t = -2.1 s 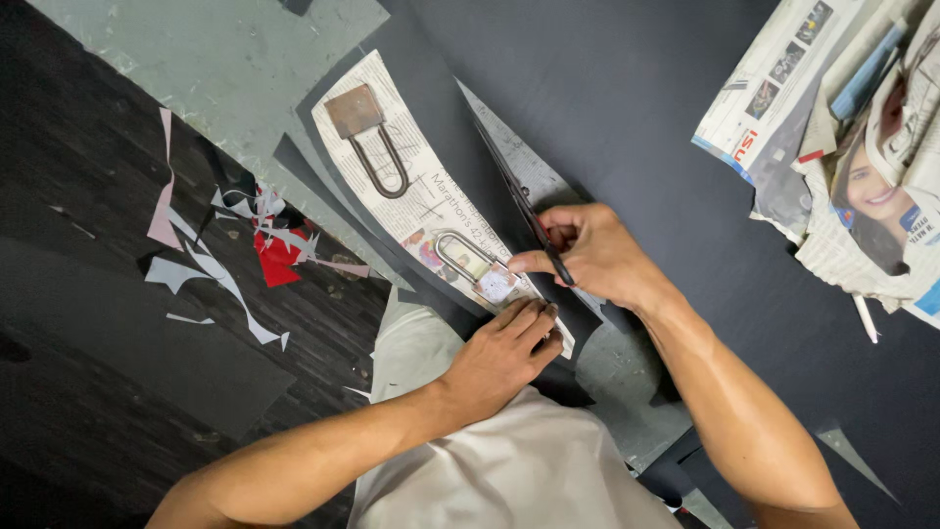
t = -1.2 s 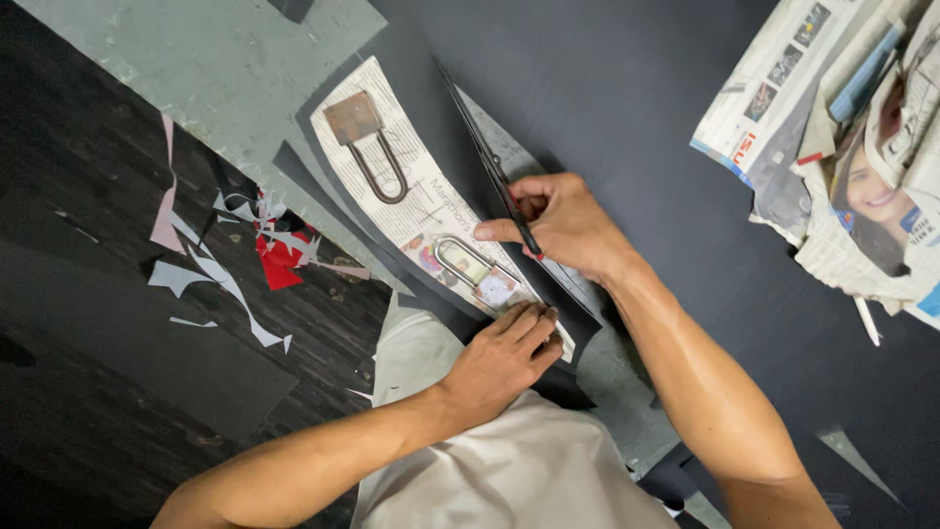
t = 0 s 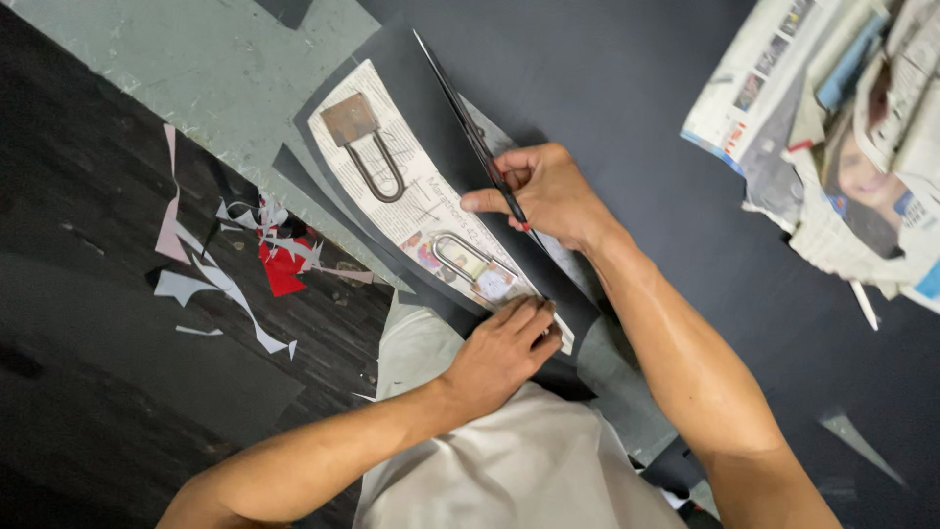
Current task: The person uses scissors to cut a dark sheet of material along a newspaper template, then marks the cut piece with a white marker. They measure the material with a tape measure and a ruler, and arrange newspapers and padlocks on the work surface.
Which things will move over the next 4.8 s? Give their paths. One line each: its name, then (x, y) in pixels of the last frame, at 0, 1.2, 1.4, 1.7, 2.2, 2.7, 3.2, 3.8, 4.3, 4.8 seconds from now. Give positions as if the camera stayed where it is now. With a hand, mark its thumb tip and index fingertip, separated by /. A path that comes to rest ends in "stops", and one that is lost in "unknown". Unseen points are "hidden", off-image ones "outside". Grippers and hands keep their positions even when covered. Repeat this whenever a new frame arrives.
red-handled scissors: (482, 144) (705, 361) stops
curved newspaper template: (423, 209) (416, 198) (416, 198) (416, 198) (416, 198) (448, 233) (269, 129) (300, 168) (372, 118) (315, 59)
rusty brown padlock: (361, 141) (361, 141) (361, 141) (361, 141) (361, 141) (349, 142) (488, 293) (544, 354) (557, 368) (557, 368)
silver padlock: (477, 269) (477, 269) (477, 269) (477, 269) (432, 261) (554, 232) stops
metal socket: hidden (534, 346) (533, 341) (619, 344) (630, 379) stops
curved dark material piece: (445, 169) (463, 174) (463, 174) (463, 174) (463, 174) (484, 195) (342, 98) (287, 162) (388, 187) (392, 157)
thin scrap strip: hidden (472, 164) (414, 83) hidden hidden hidden hidden hidden hidden hidden
white marker: (865, 306) (865, 306) (865, 306) (865, 306) (865, 306) (865, 306) (865, 306) (865, 306) (809, 323) (713, 355)
left hand: (532, 356)/(550, 332) (457, 146)/(454, 140) (362, 23)/(362, 14) outside (226, 131)/(209, 83) (301, 163)/(290, 129) outside (431, 238)/(448, 224) (476, 228)/(495, 170) (430, 178)/(449, 112)
right hand: (465, 202)/(478, 190) (515, 390)/(559, 343) (519, 360)/(552, 339) (593, 355)/(634, 351) (419, 298)/(445, 258) (316, 203)/(322, 154) (454, 317)/(489, 291) (554, 376)/(586, 363) (786, 324)/(812, 315) (689, 343)/(696, 336)

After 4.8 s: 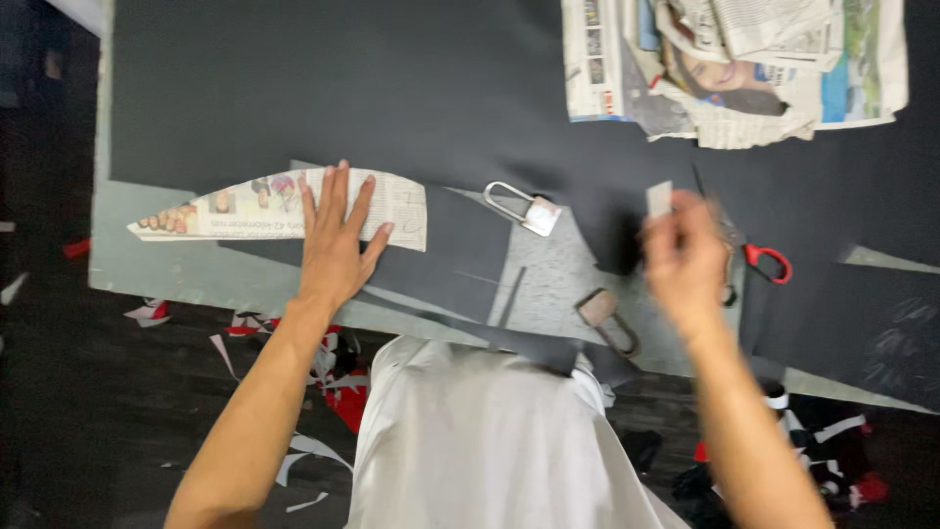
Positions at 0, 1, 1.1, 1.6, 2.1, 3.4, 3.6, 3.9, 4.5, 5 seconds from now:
curved newspaper template: (291, 207) (249, 210) (244, 212) (244, 212) (244, 212) (204, 188) (201, 191) (201, 195) (210, 187) (208, 186)
white marker: (660, 201) (481, 261) (497, 249) (468, 253) (467, 278) (327, 255) (368, 241) (361, 240) (379, 267) (399, 267)
left hand: (396, 230)/(379, 179) (454, 316)/(467, 228) (454, 320)/(468, 232) (454, 323)/(468, 230) (450, 328)/(468, 229) (335, 295)/(314, 188) stops
right hand: (663, 218)/(667, 211) (497, 264)/(497, 254) (506, 258)/(514, 253) (487, 267)/(484, 248) (487, 288)/(485, 269) (353, 272)/(350, 257) (389, 257)/(390, 239) (385, 268)/(381, 248) (404, 277)/(400, 263) (416, 270)/(415, 257)

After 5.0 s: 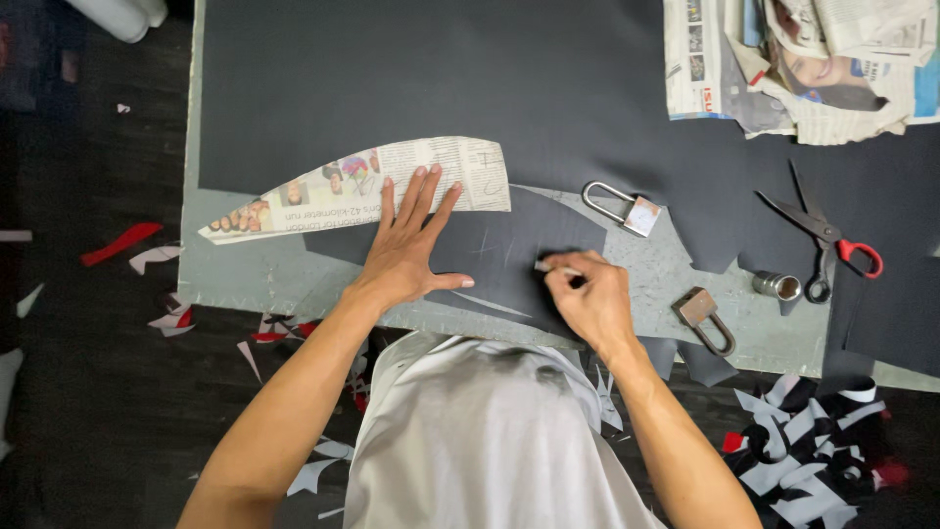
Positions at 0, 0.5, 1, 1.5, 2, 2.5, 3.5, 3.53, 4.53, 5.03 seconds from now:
curved newspaper template: (364, 185) (362, 181) (355, 213) (446, 267) (585, 271) (801, 185) outside outside outside hidden
curved dark material piece: (470, 247) (470, 247) (470, 247) (543, 267) (817, 310) outside outside outside outside outside
white marker: (546, 266) (563, 269) (602, 245) (654, 292) outside outside hidden hidden hidden hidden
left hand: (471, 292)/(455, 185) (470, 288)/(454, 180) (462, 285)/(443, 190) (504, 273)/(499, 237) (585, 304)/(586, 277) (817, 223)/(807, 213) outside outside outside outside
right hand: (551, 268)/(548, 256) (560, 270)/(555, 266) (587, 272)/(603, 247) (626, 294)/(643, 274) outside outside outside outside outside outside

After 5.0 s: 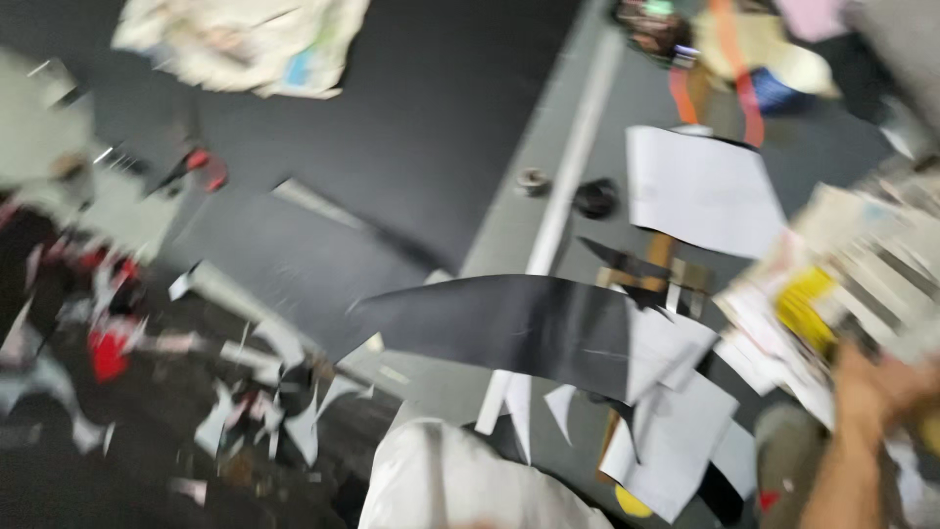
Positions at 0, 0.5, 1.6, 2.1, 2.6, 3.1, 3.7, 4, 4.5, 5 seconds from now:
red-handled scissors: (191, 159) (191, 159) (191, 159) (104, 172) (137, 195) (374, 198) (577, 236) (571, 234) (552, 239) (544, 257)
rusty brown padlock: (66, 166) (66, 166) (20, 175) (66, 168) (117, 160) (173, 151) (311, 150) (383, 149) (509, 147) (509, 147)
silver padlock: (56, 81) (56, 81) (56, 81) (1, 117) (38, 110) (189, 126) (541, 97) (545, 99) (533, 104) (533, 104)
white marker: hidden hidden (145, 129) (80, 140) (64, 158) (379, 187) (471, 211) (515, 222) (585, 240) (604, 266)
left hand: outside (391, 452)/(404, 415) (41, 167)/outside outside (54, 120)/(27, 110) (185, 171)/(180, 147) (520, 140)/(527, 114) (554, 137)/(548, 108) (451, 173)/(455, 146) (285, 259)/(266, 225)
right hand: (839, 333)/(928, 329) (677, 276)/(678, 277) (126, 166)/(141, 130) (60, 180)/(78, 145) (53, 193)/(56, 164) (350, 205)/(377, 191) (556, 238)/(584, 244) (559, 236)/(583, 238) (549, 249)/(572, 244) (566, 288)/(586, 273)

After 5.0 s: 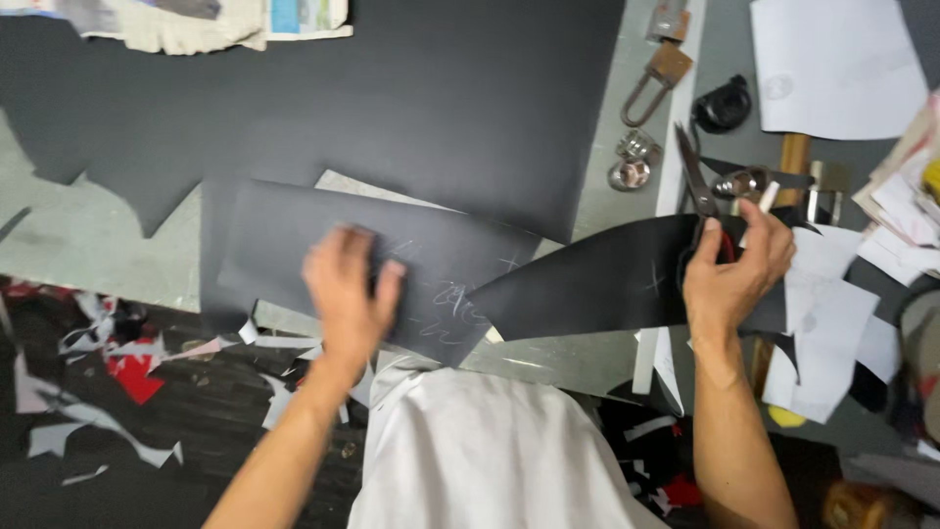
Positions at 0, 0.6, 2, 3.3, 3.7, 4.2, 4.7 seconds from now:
red-handled scissors: (705, 206) (680, 212) stops
curved dark material piece: (609, 282) (614, 335) (497, 281) (647, 319) (696, 298) stops
white marker: (765, 201) (788, 301) (590, 272) (797, 408) (630, 227) (520, 123) (488, 86)
rectangular dark piece with writing: (389, 264) (389, 264) (508, 257) hidden hidden hidden hidden
left hand: (403, 269)/(373, 236) (517, 375)/(509, 350) (463, 303)/(431, 261) (623, 356)/(627, 291) (318, 300)/(287, 272) (3, 217)/(9, 213) outside
right hand: (714, 232)/(743, 213) (752, 298)/(772, 284) (580, 315)/(601, 280) (772, 419)/(776, 403) (615, 248)/(632, 215) (492, 147)/(481, 117) (425, 114)/(459, 79)

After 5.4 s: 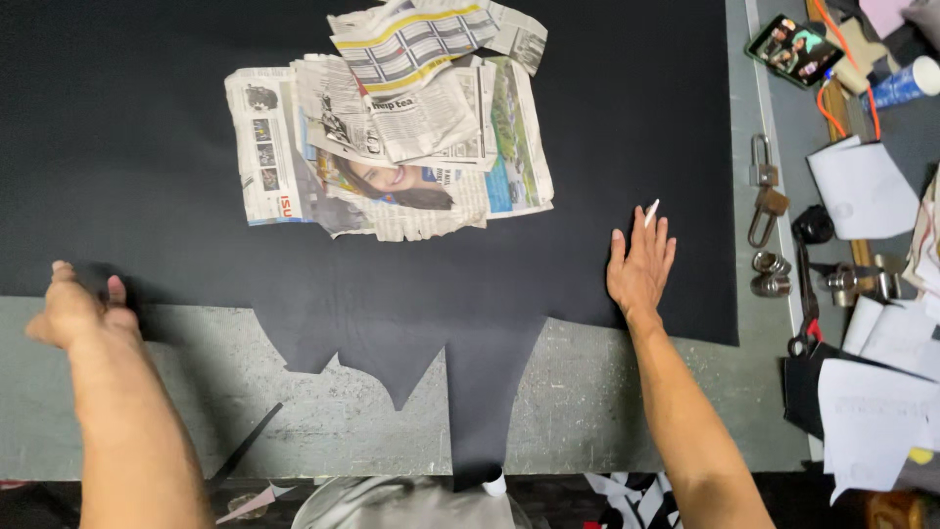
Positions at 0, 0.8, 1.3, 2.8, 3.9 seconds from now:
white marker: (651, 212) (633, 224) (649, 239) (790, 247) (790, 247)
large dark sheet: (397, 264) (383, 288) (398, 286) (596, 179) (596, 179)
left hand: (66, 267)/(51, 298) (143, 250)/(144, 275) (123, 286)/(114, 319) (588, 298)/(573, 281) (521, 343)/(498, 335)
right hand: (618, 234)/(642, 208) (603, 248)/(625, 224) (615, 262)/(640, 236) (836, 115)/(871, 64) (826, 55)/(881, 3)

